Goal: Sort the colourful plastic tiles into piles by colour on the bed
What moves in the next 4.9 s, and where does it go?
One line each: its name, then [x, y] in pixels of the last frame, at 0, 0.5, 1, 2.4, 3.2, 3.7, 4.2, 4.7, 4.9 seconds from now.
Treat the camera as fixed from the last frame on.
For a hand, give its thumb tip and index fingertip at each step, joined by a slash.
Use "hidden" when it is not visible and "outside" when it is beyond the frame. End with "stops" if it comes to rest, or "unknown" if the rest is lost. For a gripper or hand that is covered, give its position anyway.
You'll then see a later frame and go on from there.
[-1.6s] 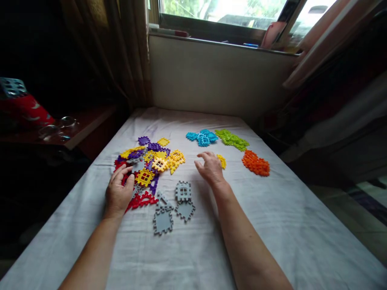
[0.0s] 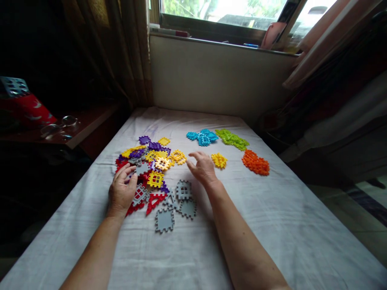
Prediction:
yellow window tile: [163, 163] [170, 161] [214, 159] hidden hidden hidden hidden hidden hidden
yellow openwork tile: [178, 157] [178, 157] [178, 157] [178, 157] [208, 156] stops
yellow plastic tile: hidden hidden [169, 161] [169, 161] [169, 161] [169, 161] [169, 163] [212, 166] [212, 165]
right hand: [188, 161]/[187, 156] [174, 167]/[174, 160] [213, 163]/[217, 159] [201, 159]/[202, 154] [209, 169]/[211, 164] [191, 168]/[188, 164] [171, 167]/[169, 159] [216, 163]/[222, 157] [223, 166]/[229, 162]

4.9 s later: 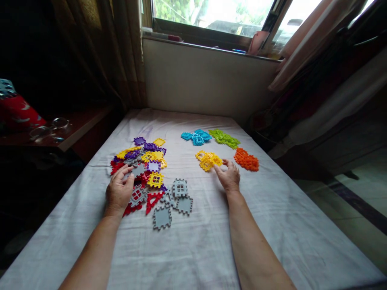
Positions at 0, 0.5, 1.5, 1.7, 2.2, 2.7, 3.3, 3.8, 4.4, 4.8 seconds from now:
yellow square window tile: [155, 180] [155, 180] [214, 160] [214, 160] [212, 161] [212, 161] hidden hidden hidden hidden
solid yellow tile: [157, 155] [157, 155] [157, 155] [157, 155] [157, 155] [170, 155] [197, 159] [197, 159] [197, 159] hidden
yellow plastic tile: [163, 164] [163, 164] [163, 164] [163, 164] [163, 164] [163, 164] [163, 164] [162, 165] [206, 162] hidden
right hand: [216, 164]/[222, 161] [202, 166]/[203, 160] [211, 161]/[216, 156] [211, 160]/[215, 155] [165, 161]/[163, 153] [171, 159]/[173, 153] [190, 160]/[188, 156] [163, 171]/[158, 161] [205, 160]/[206, 153] [172, 158]/[171, 155]

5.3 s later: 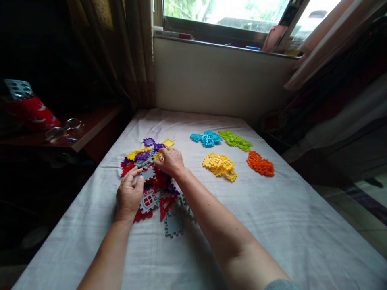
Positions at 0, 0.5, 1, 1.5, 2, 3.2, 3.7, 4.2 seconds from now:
yellow window tile: [159, 157] [219, 166] [221, 165] hidden hidden hidden hidden hidden
yellow plastic tile: [133, 155] [133, 155] [133, 155] [135, 153] [128, 153] [214, 169] stops
left hand: [141, 176]/[142, 170] [142, 176]/[142, 170] [121, 165]/[120, 160] [137, 160]/[134, 155] [130, 161]/[128, 152] [211, 175]/[210, 164] [152, 147]/[144, 147] [153, 148]/[145, 153]
right hand: [156, 160]/[159, 152] [213, 174]/[213, 164] [236, 174]/[232, 174] [240, 172]/[235, 172] [240, 172]/[235, 171] [239, 172]/[233, 170] stops

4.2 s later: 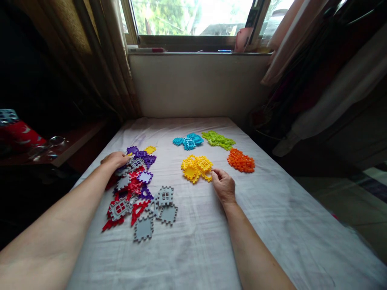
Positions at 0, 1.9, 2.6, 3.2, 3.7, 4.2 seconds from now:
solid yellow square tile: [151, 150] hidden [188, 162] hidden hidden hidden
pile of yellow tiles: [197, 168] [197, 168] [196, 167] [204, 158] [205, 158] [204, 162]
right hand: [213, 172]/[210, 171] [212, 171]/[209, 170] [200, 175]/[207, 163] [201, 167]/[208, 152] [204, 167]/[214, 154] [169, 213]/[171, 185]

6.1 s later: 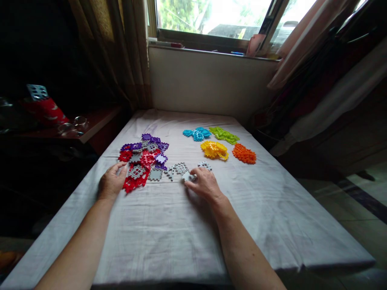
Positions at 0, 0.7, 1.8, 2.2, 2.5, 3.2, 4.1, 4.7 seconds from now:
grey openwork tile: [180, 168] [180, 168] [203, 165] [203, 167] [203, 167] [203, 167] [203, 167] hidden
grey triangular tile: [169, 174] [169, 174] [169, 174] [169, 173] [182, 166] [190, 168] stops
solid grey square tile: [155, 174] [155, 174] [155, 174] [155, 174] [155, 174] [155, 174] [165, 174] [205, 167]
left hand: [125, 167]/[126, 164] [125, 168]/[126, 164] [125, 168]/[126, 164] [125, 167]/[126, 164] [125, 167]/[126, 164] [126, 167]/[127, 164] [135, 174]/[132, 169] [136, 175]/[133, 166]
right hand: [188, 180]/[190, 174] [186, 172]/[187, 167] [188, 171]/[188, 170] [169, 180]/[170, 177] [184, 172]/[182, 171] [191, 175]/[192, 166] [169, 177]/[168, 178] [203, 169]/[201, 167]

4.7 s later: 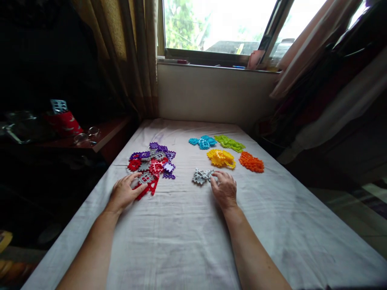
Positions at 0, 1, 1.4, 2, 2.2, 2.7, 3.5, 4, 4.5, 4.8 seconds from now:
grey window tile: [145, 178] [214, 174] [214, 174] [214, 174] [214, 174] hidden hidden hidden hidden hidden
solid grey pentagon tile: [144, 166] [143, 166] [142, 168] [180, 177] [192, 177] [214, 171] stops
solid grey tile: [145, 156] [145, 156] [145, 156] [145, 156] [145, 156] [146, 157] [148, 158] [204, 171] [203, 174] [203, 174]
left hand: [146, 184]/[142, 174] [145, 170]/[141, 164] [145, 169]/[142, 167] [172, 174]/[172, 175] [185, 175]/[186, 177] [165, 164]/[164, 160] [152, 159]/[151, 160] [209, 174]/[207, 174] [159, 160]/[154, 159] [151, 159]/[147, 161]
right hand: [211, 177]/[210, 176] [221, 174]/[220, 174] [223, 173]/[221, 173] [196, 179]/[195, 174] [200, 177]/[197, 179] [217, 172]/[216, 172] [224, 170]/[220, 172] stops

